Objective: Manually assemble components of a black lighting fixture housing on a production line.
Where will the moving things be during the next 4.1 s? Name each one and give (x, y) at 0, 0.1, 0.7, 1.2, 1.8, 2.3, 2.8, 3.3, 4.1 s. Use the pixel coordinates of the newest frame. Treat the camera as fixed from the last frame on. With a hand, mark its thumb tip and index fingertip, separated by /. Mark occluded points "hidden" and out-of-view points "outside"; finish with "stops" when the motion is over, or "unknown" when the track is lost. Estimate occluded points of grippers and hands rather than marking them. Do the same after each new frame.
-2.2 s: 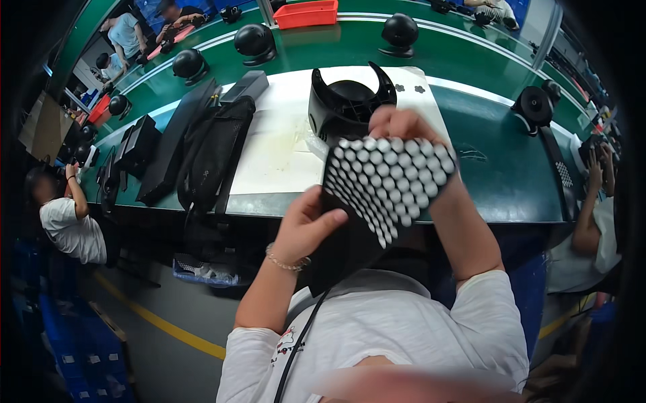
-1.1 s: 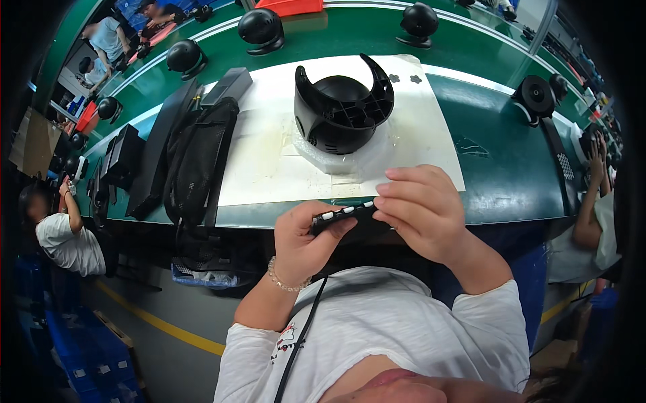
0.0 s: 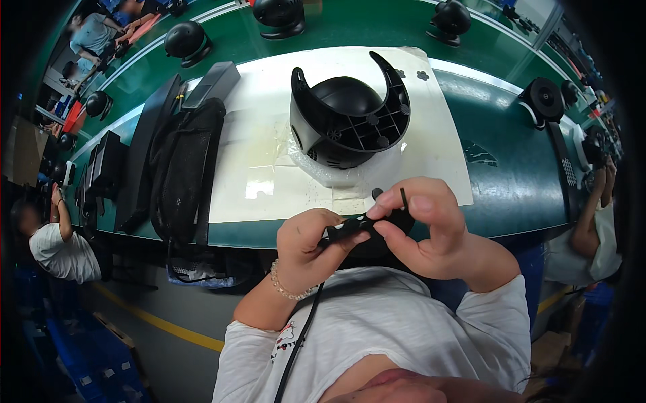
black sheet of adhesive pads with white dots: (361, 228) (361, 229) (350, 203) (348, 193) (359, 195) (359, 195) (359, 204) stops
black round housing with crescent base: (348, 116) (348, 116) (348, 116) (339, 114) (337, 120) (327, 118) (351, 121) (350, 115) (360, 93)
left hand: (364, 238)/(345, 228) (362, 238)/(345, 228) (348, 194)/(333, 179) (351, 184)/(338, 174) (354, 190)/(343, 179) (353, 191)/(342, 179) (348, 195)/(333, 184) (346, 198)/(330, 184) (345, 209)/(333, 194)
right hand: (382, 228)/(393, 202) (381, 228)/(389, 204) (359, 138)/(363, 44) (363, 154)/(353, 103) (322, 85)/(318, 22) (321, 96)/(306, 27) (396, 55)/(394, 61) (393, 66)/(390, 73) (395, 43)/(378, 54)

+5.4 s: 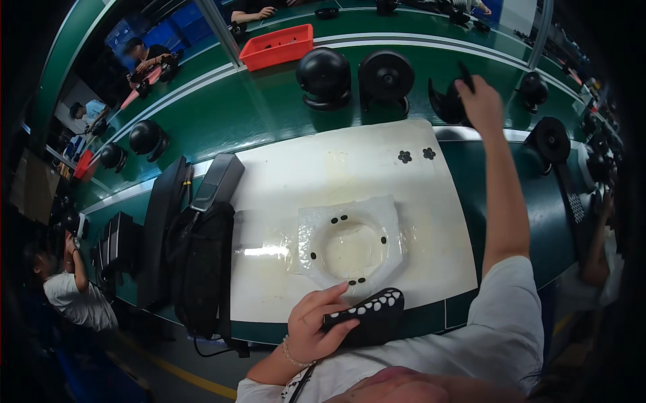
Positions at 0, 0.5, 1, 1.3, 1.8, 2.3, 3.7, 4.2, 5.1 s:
black sheet of adhesive pads with white dots: (369, 315) (357, 324) (354, 328) (352, 326) (363, 332) (354, 337) (355, 341) (362, 343) (370, 322)
black round housing with crescent base: (451, 101) (351, 261) stops
black round housing with crescent base: (324, 77) (324, 77) (354, 71) (383, 102) (411, 162) stops
left hand: (354, 320)/(343, 306) (344, 325)/(334, 311) (344, 328)/(335, 318) (339, 327)/(330, 314) (342, 336)/(332, 328) (347, 337)/(334, 332) (344, 341)/(332, 341) (355, 340)/(342, 336) (361, 318)/(350, 314)
right hand: (456, 83)/(462, 85) (393, 231)/(383, 235) (349, 108)/(353, 97) (384, 152)/(385, 139) (398, 349)/(404, 329) (385, 332)/(383, 315) (401, 335)/(404, 341) (392, 340)/(393, 356) (393, 280)/(396, 257)

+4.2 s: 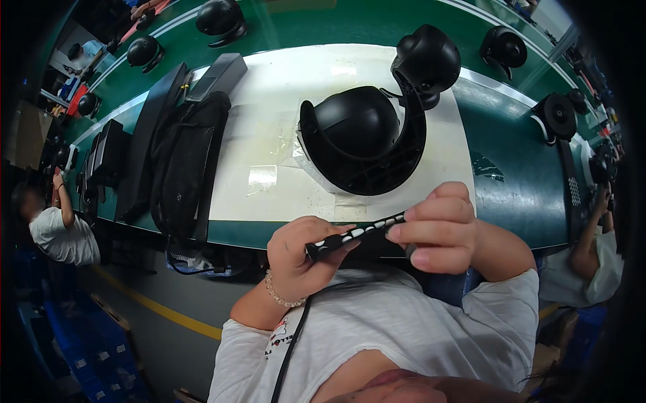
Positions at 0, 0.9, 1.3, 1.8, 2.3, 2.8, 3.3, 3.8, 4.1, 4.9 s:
black sheet of adhesive pads with white dots: (361, 240) (371, 221) (363, 220) (377, 218) (376, 218) (374, 220) (373, 219) (366, 223) (359, 236) (357, 243)
left hand: (351, 243)/(339, 230) (360, 217)/(350, 204) (358, 212)/(352, 200) (358, 213)/(348, 202) (357, 211)/(346, 200) (356, 212)/(345, 202) (356, 212)/(343, 201) (350, 218)/(335, 211) (349, 241)/(334, 230) (356, 253)/(338, 242)
right hand: (397, 240)/(401, 251) (402, 167)/(415, 115) (391, 197)/(368, 191) (431, 149)/(444, 113) (428, 160)/(439, 134) (421, 98)/(419, 88) (414, 93)/(415, 87) (440, 154)/(451, 104) (384, 243)/(391, 207) (394, 239)/(400, 232)

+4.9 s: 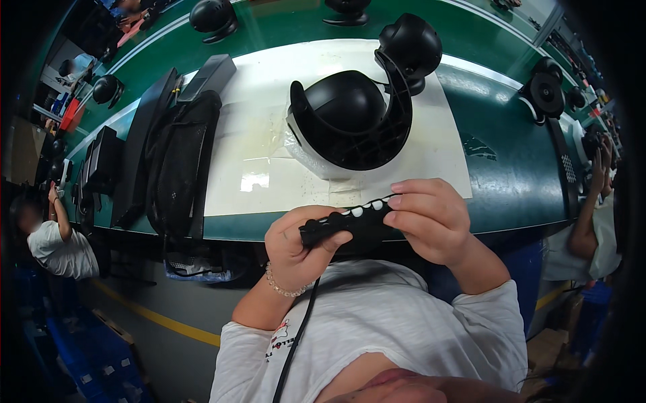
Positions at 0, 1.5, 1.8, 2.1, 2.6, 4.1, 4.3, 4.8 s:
black sheet of adhesive pads with white dots: (353, 226) (355, 231) (356, 224) (357, 213) (364, 205) stops
left hand: (353, 236)/(334, 226) (351, 231)/(342, 222) (349, 234)/(342, 223) (349, 207)/(339, 193) (353, 188)/(347, 175) (350, 191)/(348, 180) stops
right hand: (391, 220)/(395, 210) (379, 246)/(395, 245) (372, 274)/(371, 281) (404, 154)/(447, 91) (396, 171)/(397, 150) (361, 159)/(353, 129) (381, 177)/(348, 156) (326, 106)/(319, 97)

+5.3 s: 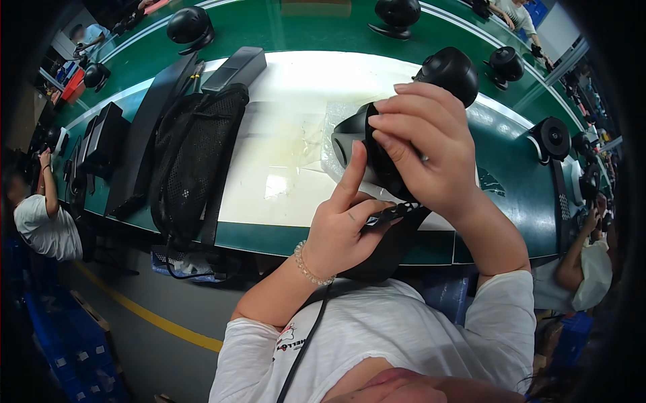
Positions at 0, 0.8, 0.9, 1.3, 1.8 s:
black sheet of adhesive pads with white dots: (390, 233) (381, 234) (357, 232) (338, 233) (335, 233)
black round housing with crescent base: (378, 149) (402, 147) (399, 114) (350, 6) (371, 19)
left hand: (385, 218)/(387, 206) (369, 225)/(365, 214) (345, 228)/(338, 217) (323, 236)/(311, 219) (321, 236)/(314, 218)
right hand: (392, 137)/(383, 123) (439, 90)/(425, 98) (423, 50)/(411, 58) (349, 36)/(344, 37) (389, 60)/(404, 49)

